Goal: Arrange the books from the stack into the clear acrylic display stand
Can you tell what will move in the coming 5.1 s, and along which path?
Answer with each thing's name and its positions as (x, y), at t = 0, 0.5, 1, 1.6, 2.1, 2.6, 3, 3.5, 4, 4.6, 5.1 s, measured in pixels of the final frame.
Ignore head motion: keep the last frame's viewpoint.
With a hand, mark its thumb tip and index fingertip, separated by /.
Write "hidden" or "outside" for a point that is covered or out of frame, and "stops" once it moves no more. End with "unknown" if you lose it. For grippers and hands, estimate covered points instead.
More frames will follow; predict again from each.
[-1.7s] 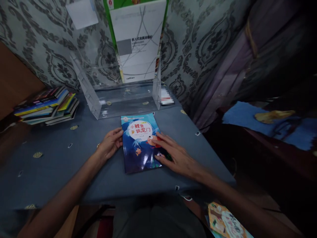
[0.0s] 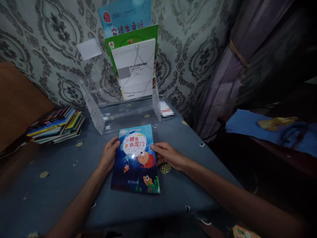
blue picture book with cartoon fish: (136, 157) (136, 151) (139, 153) (137, 156) (136, 156) (133, 160) (126, 156) stops
left hand: (122, 140)/(122, 137) (125, 138)/(126, 131) (127, 141)/(132, 136) (127, 141)/(132, 137) (127, 141)/(132, 137) (130, 142)/(136, 138) (129, 136)/(131, 135) (130, 135)/(129, 136) (130, 136)/(130, 136) (134, 138)/(139, 135) (138, 141)/(141, 136)
right hand: (147, 146)/(151, 153) (148, 147)/(155, 147) (159, 186)/(152, 168) (152, 186)/(143, 184) (146, 181)/(144, 183) (152, 145)/(150, 138) (156, 172)/(151, 164) (153, 164)/(149, 165) (158, 161)/(154, 158) (145, 138)/(138, 135) (156, 156)/(147, 149)

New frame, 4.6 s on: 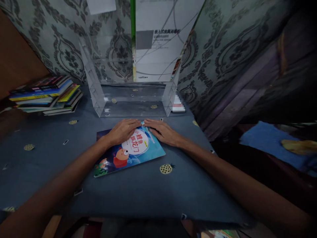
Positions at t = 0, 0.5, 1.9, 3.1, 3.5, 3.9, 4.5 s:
blue picture book with cartoon fish: (129, 147) (127, 147) (127, 149) (129, 155) (127, 157) (126, 159) (127, 157)
left hand: (136, 128)/(143, 126) (141, 132)/(144, 127) (151, 153)/(162, 152) (143, 136)/(147, 130) (144, 143)/(151, 140) (137, 184)/(151, 181) (125, 193)/(149, 198)
right hand: (149, 130)/(142, 126) (159, 153)/(149, 144) (167, 161)/(158, 156) (154, 142)/(146, 136) (156, 176)/(145, 168) (157, 214)/(147, 201) (158, 210)/(149, 204)

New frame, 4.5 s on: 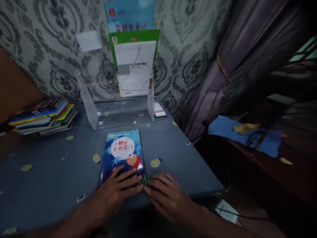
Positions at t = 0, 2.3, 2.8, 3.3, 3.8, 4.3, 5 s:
blue picture book with cartoon fish: (122, 157) hidden (125, 152) stops

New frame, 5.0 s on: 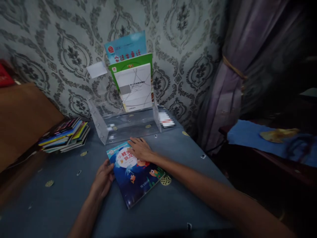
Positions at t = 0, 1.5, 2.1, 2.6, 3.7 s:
blue picture book with cartoon fish: (133, 170) (145, 166) (144, 166) (144, 166) (141, 166)
left hand: (117, 163)/(115, 156) (126, 155)/(130, 146) (133, 152)/(135, 147) (140, 151)/(147, 145) (130, 157)/(128, 148)
right hand: (128, 149)/(127, 142) (146, 153)/(144, 144) (145, 153)/(145, 142) (153, 146)/(146, 140) (147, 161)/(145, 149)

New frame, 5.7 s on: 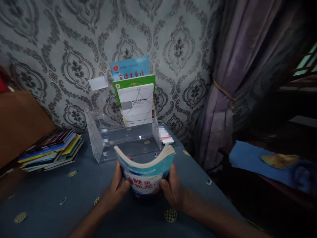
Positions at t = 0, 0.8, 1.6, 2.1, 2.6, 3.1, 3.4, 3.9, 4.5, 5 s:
blue picture book with cartoon fish: (145, 182) (141, 173) (138, 115) (142, 114) (141, 118) stops
left hand: (133, 183)/(130, 160) (133, 183)/(127, 155) (129, 122)/(109, 107) (132, 122)/(115, 111) (133, 125)/(120, 114) (130, 125)/(122, 115) stops
right hand: (160, 179)/(160, 157) (157, 171)/(157, 150) (154, 113)/(153, 103) (153, 115)/(152, 106) (153, 117)/(153, 112) (155, 121)/(158, 110) (156, 122)/(155, 117) (155, 122)/(156, 121) (155, 122)/(155, 122) (156, 122)/(155, 117)

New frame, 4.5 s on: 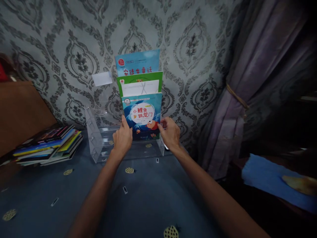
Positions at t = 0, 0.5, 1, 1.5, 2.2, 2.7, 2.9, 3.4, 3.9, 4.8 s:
dark-covered book: (45, 136) (45, 136) (45, 136) (45, 136) (45, 136) (39, 138) (41, 139) (28, 147) (24, 150) (13, 155)
left hand: (130, 128)/(124, 116) (130, 127)/(124, 115) (130, 127)/(122, 115) (128, 128)/(120, 114) (125, 132)/(121, 116) (56, 131)/(57, 130) (56, 133)/(57, 134) (56, 146)/(53, 139) (51, 149)/(51, 142) (31, 159)/(36, 151)
right hand: (159, 124)/(159, 124) (160, 124)/(159, 118) (160, 125)/(159, 119) (159, 123)/(161, 116) (166, 117)/(169, 108) (167, 118)/(161, 111) (132, 159)/(119, 162) (128, 205)/(118, 214) (126, 205)/(118, 214) (127, 202)/(119, 209)

